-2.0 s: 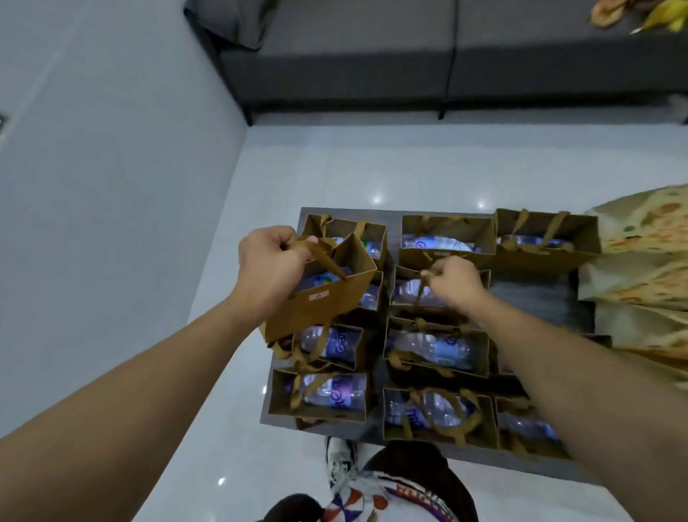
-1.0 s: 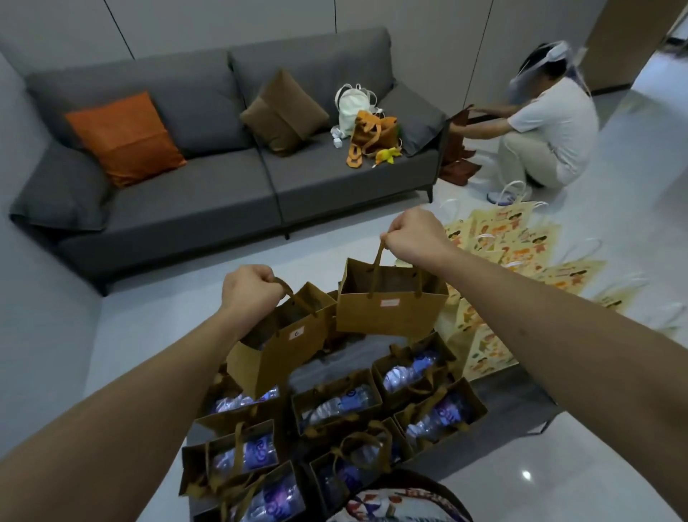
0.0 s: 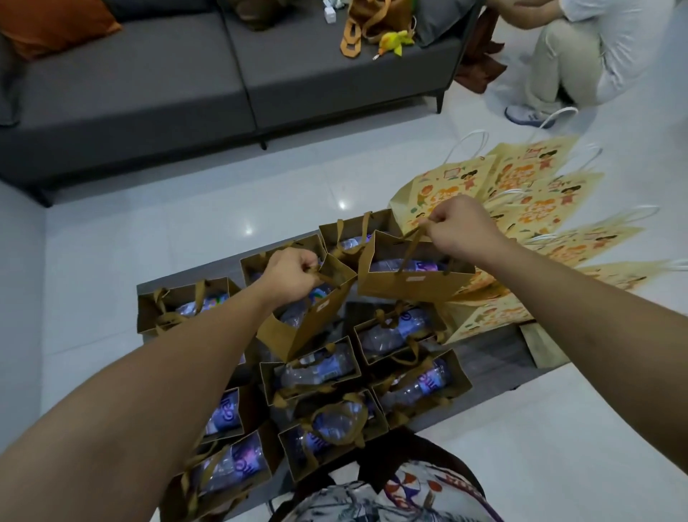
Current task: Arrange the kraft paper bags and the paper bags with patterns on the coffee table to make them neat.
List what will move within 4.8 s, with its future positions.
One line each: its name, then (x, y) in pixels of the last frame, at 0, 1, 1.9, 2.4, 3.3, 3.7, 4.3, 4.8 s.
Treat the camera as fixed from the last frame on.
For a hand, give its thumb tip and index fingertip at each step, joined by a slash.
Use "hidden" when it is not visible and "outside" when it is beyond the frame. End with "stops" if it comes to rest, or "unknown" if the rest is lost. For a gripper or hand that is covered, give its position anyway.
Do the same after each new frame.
kraft paper bag with water bottle: (307, 310) (309, 294) (297, 328) (319, 313) stops
kraft paper bag with water bottle: (414, 270) (433, 262) (408, 302) (355, 360) (306, 361) (309, 359) (305, 352) (312, 367)
left hand: (318, 278)/(313, 281) (321, 267)/(313, 266) (280, 305)/(284, 306) (354, 302)/(359, 290) (260, 305)/(268, 304) (269, 311)/(276, 311) (266, 316)/(271, 313) (268, 323)/(270, 320)
right hand: (423, 221)/(433, 240) (449, 198)/(455, 222) (422, 245)/(428, 268) (353, 291)/(355, 312) (412, 343)/(408, 336) (389, 337)/(397, 336) (388, 355)/(392, 357) (406, 332)/(411, 332)

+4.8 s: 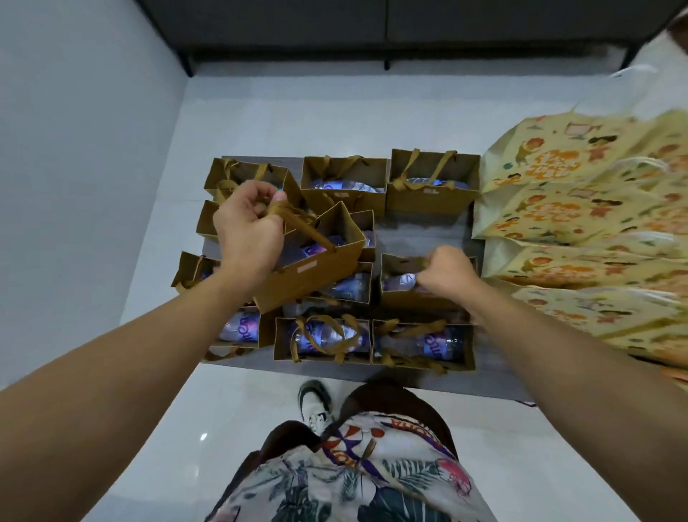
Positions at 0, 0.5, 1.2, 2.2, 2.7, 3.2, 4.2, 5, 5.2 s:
kraft paper bag with water bottle: (310, 258) (286, 259) (363, 256) (413, 297) (413, 291) stops
kraft paper bag with water bottle: (421, 282) (447, 262) (550, 391) (561, 410) (481, 366) (265, 288) (212, 212) (218, 215) (214, 207)
kraft paper bag with water bottle: (345, 183) (345, 183) (345, 183) (345, 183) (345, 183) (345, 183) (345, 183) (340, 181) (331, 175)
left hand: (280, 194)/(282, 192) (251, 169)/(253, 156) (394, 197)/(415, 203) (437, 277)/(448, 279) (407, 255)/(436, 223) (260, 211)/(258, 199) (171, 196)/(160, 184) (183, 202)/(178, 203) (177, 189)/(167, 184)
right hand: (425, 281)/(429, 281) (486, 190)/(485, 189) outside (605, 386)/(643, 406) (519, 324)/(537, 326) (245, 200)/(236, 200) (343, 207)/(326, 175) (327, 176)/(331, 179) (321, 133)/(324, 146)

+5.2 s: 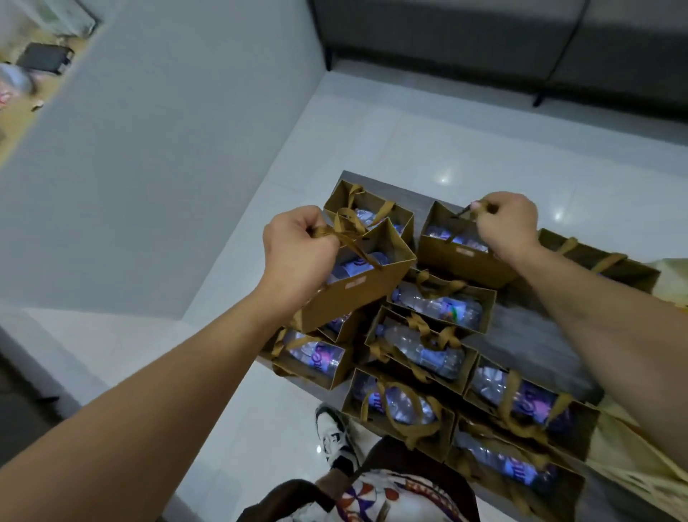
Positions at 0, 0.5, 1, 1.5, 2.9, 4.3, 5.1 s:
kraft paper bag with water bottle: (355, 277) (342, 265) (420, 235) (470, 241) (462, 246) (460, 241) (460, 241)
kraft paper bag with water bottle: (469, 246) (534, 273) (617, 384) (656, 388) (615, 357) (629, 396) outside
kraft paper bag with water bottle: (602, 264) (602, 264) (602, 264) (602, 264) (602, 264) (610, 289) (621, 273)
left hand: (324, 247)/(322, 249) (318, 200)/(326, 202) (442, 152)/(442, 166) (502, 186)/(503, 194) (510, 236)/(527, 207) (597, 274)/(584, 275) outside
right hand: (476, 203)/(473, 216) (568, 119)/(548, 145) outside outside (679, 315)/(663, 339) outside/(683, 407) outside

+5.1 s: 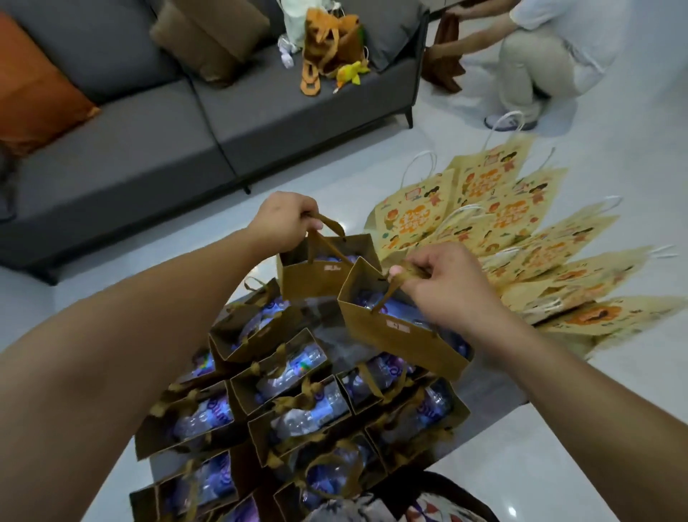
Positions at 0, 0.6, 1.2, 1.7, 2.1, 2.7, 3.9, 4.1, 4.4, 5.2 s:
kraft paper bag with water bottle: (402, 323) (370, 310) (340, 279) stops
kraft paper bag with water bottle: (325, 267) (170, 328) (122, 376) (138, 393) (95, 439) outside outside outside outside outside
kraft paper bag with water bottle: (193, 484) (193, 484) (193, 484) (193, 484) (193, 484) (193, 484) (193, 484) (194, 494) (189, 495) outside
left hand: (320, 219)/(318, 221) (179, 225)/(177, 230) (95, 339)/(95, 343) (105, 381)/(104, 385) (87, 404)/(87, 406) outside outside outside (167, 517)/(168, 516) outside
right hand: (391, 265)/(419, 291) (328, 253)/(336, 265) (325, 254)/(323, 261) (336, 266)/(334, 267) (141, 418)/(121, 364) (34, 504)/(29, 505) (162, 505)/(175, 508) (156, 508)/(170, 511) (147, 514)/(165, 515) outside

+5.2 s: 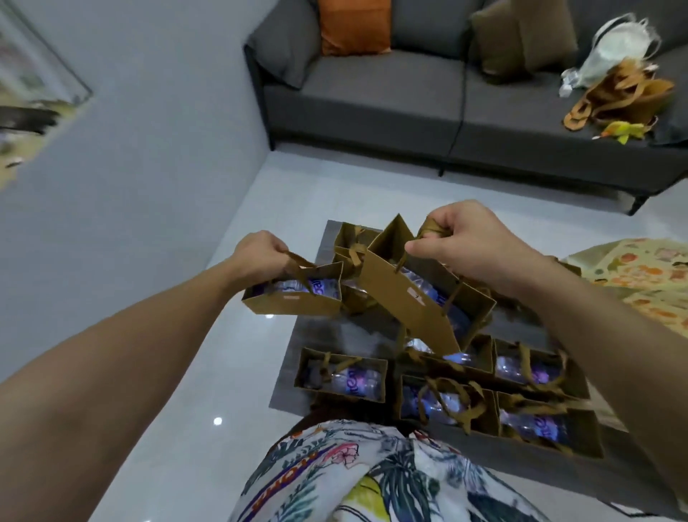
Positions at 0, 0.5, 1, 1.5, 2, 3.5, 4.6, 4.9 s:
kraft paper bag with water bottle: (424, 291) (354, 300) (328, 325) (347, 327) (358, 335) (346, 334) stops
kraft paper bag with water bottle: (296, 292) (187, 322) (137, 346) (183, 327) (234, 289) (563, 300) (542, 321) (537, 321)
left hand: (298, 270)/(289, 277) (165, 275)/(142, 274) (111, 292)/(92, 303) (165, 290)/(140, 295) (227, 248)/(208, 252) (620, 277)/(607, 276) (573, 311)/(565, 305) (523, 296)/(514, 277)
right hand: (405, 240)/(429, 249) (318, 282)/(339, 281) (279, 303)/(303, 311) (305, 304)/(329, 317) (338, 304)/(345, 309) (608, 399)/(608, 397) (574, 396)/(571, 392) (542, 375)/(541, 370)

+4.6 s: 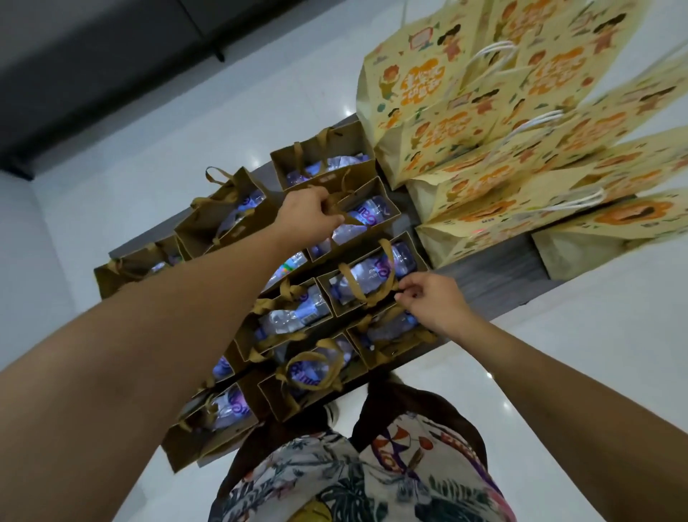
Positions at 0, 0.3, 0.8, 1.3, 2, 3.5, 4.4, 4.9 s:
kraft paper bag with water bottle: (314, 373) (314, 373) (314, 373) (314, 373) (314, 370) (316, 374) (266, 442) (108, 478)
left hand: (344, 214)/(334, 214) (278, 249)/(264, 224) (207, 378)/(202, 361) (212, 422)/(213, 409) (260, 423)/(262, 404) (212, 419)/(211, 408) (234, 433)/(257, 399) (40, 460)/(26, 473)
right hand: (397, 296)/(397, 289) (356, 305)/(358, 294) (309, 367)/(314, 354) (320, 406)/(321, 392) (337, 378)/(334, 373) (309, 417)/(309, 404) (274, 431)/(267, 447) (67, 442)/(25, 469)

